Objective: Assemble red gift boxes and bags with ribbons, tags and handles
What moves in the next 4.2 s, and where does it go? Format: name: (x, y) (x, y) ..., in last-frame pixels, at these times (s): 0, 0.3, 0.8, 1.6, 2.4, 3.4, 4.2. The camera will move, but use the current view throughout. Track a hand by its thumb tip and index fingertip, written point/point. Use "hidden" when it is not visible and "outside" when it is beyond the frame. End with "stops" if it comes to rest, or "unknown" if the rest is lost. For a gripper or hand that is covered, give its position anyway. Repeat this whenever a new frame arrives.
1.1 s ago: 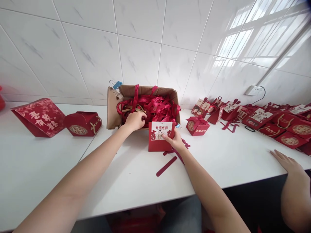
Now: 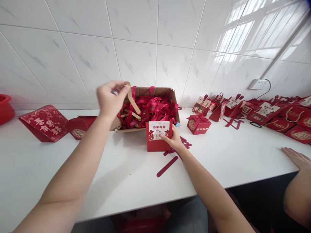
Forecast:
red gift box with white illustrated flap: (158, 137) (157, 136) (151, 136) stops
gold handle strap: (132, 100) (122, 136) (132, 141) (147, 140) (151, 134) (154, 136) (149, 140)
left hand: (130, 89)/(128, 86) (133, 116)/(133, 115) (147, 131)/(148, 131) (154, 138)/(153, 144) (156, 133)/(157, 137) (157, 136)/(153, 137) (155, 135)/(152, 141)
right hand: (160, 135)/(162, 128) (159, 136)/(161, 129) (160, 136)/(174, 121) (156, 140)/(158, 138) (162, 135)/(160, 135) (162, 135)/(162, 139) (159, 139)/(156, 136)

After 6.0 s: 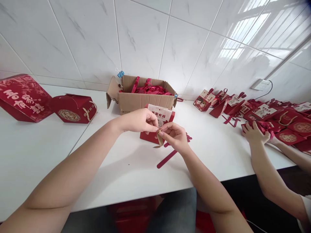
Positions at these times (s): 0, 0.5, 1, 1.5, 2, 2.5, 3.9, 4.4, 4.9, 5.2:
red gift box with white illustrated flap: (156, 126) (156, 126) (156, 126) (156, 126) (156, 125) (155, 128) (156, 129) (155, 130) (155, 132) (159, 134)
gold handle strap: (160, 140) (160, 143) (160, 137) (175, 128) (167, 133) (166, 134) (162, 134) (161, 133) (164, 132) (166, 132)
left hand: (159, 131)/(155, 133) (156, 132)/(152, 134) (160, 130)/(155, 132) (148, 111)/(142, 99) (151, 115)/(152, 100) (152, 119)/(150, 119) (156, 119)/(151, 119) (155, 120)/(149, 120) (156, 123)/(148, 124) (165, 128)/(157, 124)
right hand: (160, 134)/(161, 132) (158, 135)/(161, 134) (161, 133)/(162, 129) (180, 123)/(181, 122) (170, 125)/(171, 125) (170, 124)/(170, 124) (163, 123)/(163, 123) (163, 120)/(161, 120) (164, 121)/(167, 117) (168, 121)/(168, 122)

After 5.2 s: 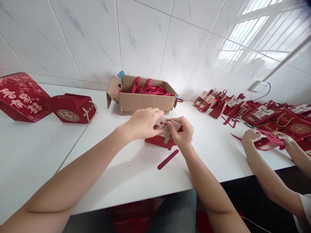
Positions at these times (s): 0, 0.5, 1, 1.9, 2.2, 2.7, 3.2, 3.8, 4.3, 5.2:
red gift box with white illustrated flap: (160, 135) (161, 136) (158, 140) (156, 142) (158, 142) (159, 141) (159, 141) (163, 130) (164, 127) (166, 127)
gold handle strap: (167, 133) (163, 123) (152, 122) (158, 124) (159, 125) (159, 125) (158, 126) (152, 133) (161, 126) (160, 126)
left hand: (167, 129)/(158, 124) (161, 125)/(159, 115) (145, 111)/(140, 113) (157, 115)/(161, 115) (164, 125)/(167, 127) (160, 127)/(167, 129) (157, 129)/(166, 132) (164, 137)/(167, 128) (171, 134)/(170, 128) (173, 131)/(168, 128)
right hand: (169, 122)/(170, 123) (170, 123)/(175, 118) (164, 132)/(173, 126) (163, 139)/(173, 136) (162, 138)/(172, 135) (163, 137)/(172, 134) (164, 135)/(171, 134) (164, 135)/(168, 140) (169, 131)/(174, 137) (168, 130)/(175, 135)

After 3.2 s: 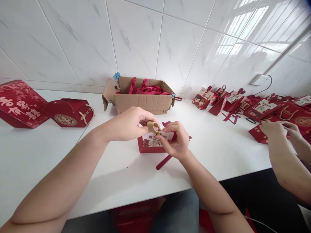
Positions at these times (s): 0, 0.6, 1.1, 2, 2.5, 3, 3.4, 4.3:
red gift box with white illustrated flap: (154, 142) (158, 131) (159, 127) (161, 128) (156, 138) (156, 140) (156, 140) (152, 140)
gold handle strap: (152, 126) (146, 134) (154, 126) (154, 127) (155, 120) (156, 120) (157, 119) (160, 120)
left hand: (151, 130)/(161, 133) (158, 137)/(161, 128) (164, 134)/(164, 128) (166, 131)/(163, 129) (164, 128)/(160, 126) (163, 128)/(161, 128) (164, 125)/(160, 126) (163, 122)/(166, 126)
right hand: (158, 136)/(165, 135) (159, 136)/(162, 141) (163, 131)/(168, 137) (163, 130)/(170, 136) (160, 129)/(161, 126) (160, 130)/(160, 128) (160, 128)/(164, 132) (156, 129)/(159, 128)

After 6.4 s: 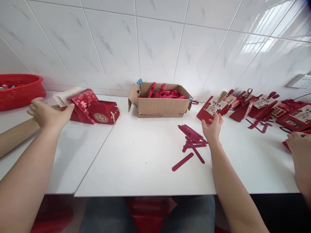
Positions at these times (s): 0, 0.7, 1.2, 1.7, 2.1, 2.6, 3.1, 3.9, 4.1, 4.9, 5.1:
cardboard box of ribbons: (162, 103) (162, 103) (162, 103) (162, 103) (162, 103) (162, 103) (164, 101) (165, 99) (164, 98) (168, 99) (168, 99)
red floral gift box: (84, 106) (72, 109) (128, 124) (139, 117) (169, 138) (171, 137) (171, 137) (172, 134) (172, 136) (172, 136) (171, 132)
dark red handle strap: hidden hidden hidden hidden hidden hidden hidden hidden hidden (160, 87) (157, 100)
left hand: (80, 105)/(52, 100) (79, 105)/(64, 109) (115, 113)/(112, 112) (130, 114)/(124, 120) (162, 132)/(161, 129) (163, 122)/(161, 124) (158, 104)/(157, 94) (147, 119)/(154, 117) (146, 116)/(153, 116) (159, 89)/(160, 87) (157, 98)/(159, 98)
right hand: (202, 120)/(214, 111) (203, 120)/(213, 111) (197, 121)/(198, 115) (192, 120)/(193, 115) (177, 131)/(179, 112) (174, 128)/(175, 125) (175, 127)/(174, 129) (180, 121)/(178, 121) (177, 124)/(175, 123) stops

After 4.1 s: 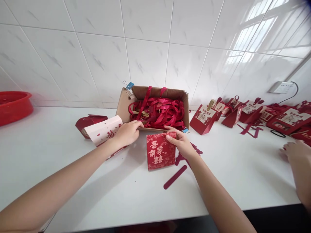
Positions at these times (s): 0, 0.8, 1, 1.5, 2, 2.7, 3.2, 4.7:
red floral gift box: (161, 151) (161, 151) (161, 146) (157, 137) (136, 138) stops
dark red handle strap: hidden (149, 101) (142, 116) (144, 123) (137, 114) (141, 117) (138, 116) (134, 147)
left hand: (136, 130)/(143, 129) (148, 102)/(149, 101) (142, 113)/(144, 113) (139, 125)/(146, 125) (134, 119)/(138, 114) (140, 122)/(140, 112) (137, 116)/(137, 111) (144, 116)/(144, 112)
right hand: (167, 137)/(165, 136) (167, 137)/(166, 137) (167, 135)/(167, 135) (162, 128)/(166, 122) (133, 122)/(133, 126) (143, 123)/(142, 127) (140, 122)/(138, 125) (146, 125)/(140, 122)

